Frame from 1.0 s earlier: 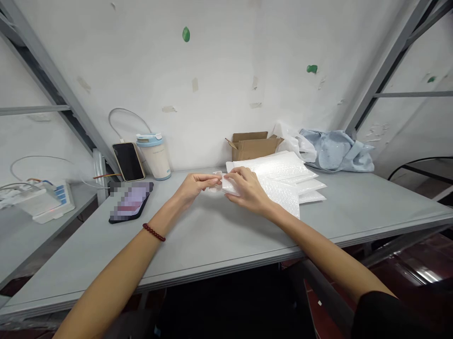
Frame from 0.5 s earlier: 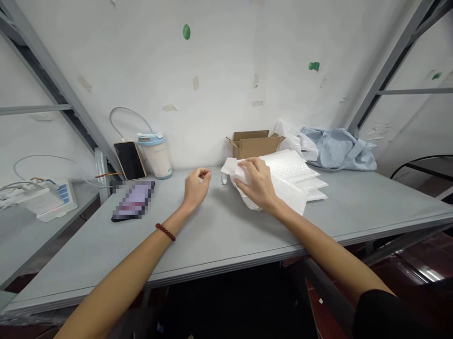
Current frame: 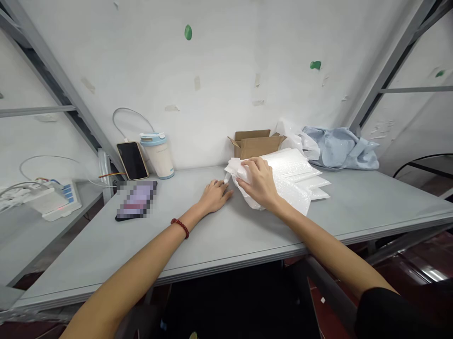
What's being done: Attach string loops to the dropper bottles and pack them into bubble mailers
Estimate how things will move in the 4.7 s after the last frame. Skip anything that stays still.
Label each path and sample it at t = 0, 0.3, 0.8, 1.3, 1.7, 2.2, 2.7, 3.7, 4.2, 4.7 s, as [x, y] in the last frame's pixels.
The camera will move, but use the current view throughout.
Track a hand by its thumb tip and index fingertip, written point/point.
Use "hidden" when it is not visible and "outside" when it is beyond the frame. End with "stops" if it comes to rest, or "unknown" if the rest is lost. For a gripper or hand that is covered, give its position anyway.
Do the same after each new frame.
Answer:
white bubble mailer: [277, 191] [277, 191] [277, 191] [274, 197] [273, 197] [275, 197] [275, 195] [247, 223] [245, 218] [273, 189]
small clear dropper bottle: [226, 181] [216, 176] [217, 171] hidden hidden hidden hidden hidden hidden hidden
left hand: [231, 191]/[231, 189] [215, 181]/[217, 183] [215, 170]/[213, 172] [225, 183]/[227, 183] [226, 188]/[226, 193] [227, 181]/[229, 191] [233, 176]/[232, 178] [220, 182]/[221, 182] [225, 174]/[226, 180] [217, 178]/[227, 174]
right hand: [240, 177]/[241, 165] [239, 179]/[240, 167] [239, 184]/[237, 168] [232, 195]/[224, 180] [231, 195]/[223, 181] [233, 192]/[226, 179] [236, 185]/[234, 169] [233, 177]/[245, 186] [239, 171]/[245, 179] [243, 174]/[236, 176]

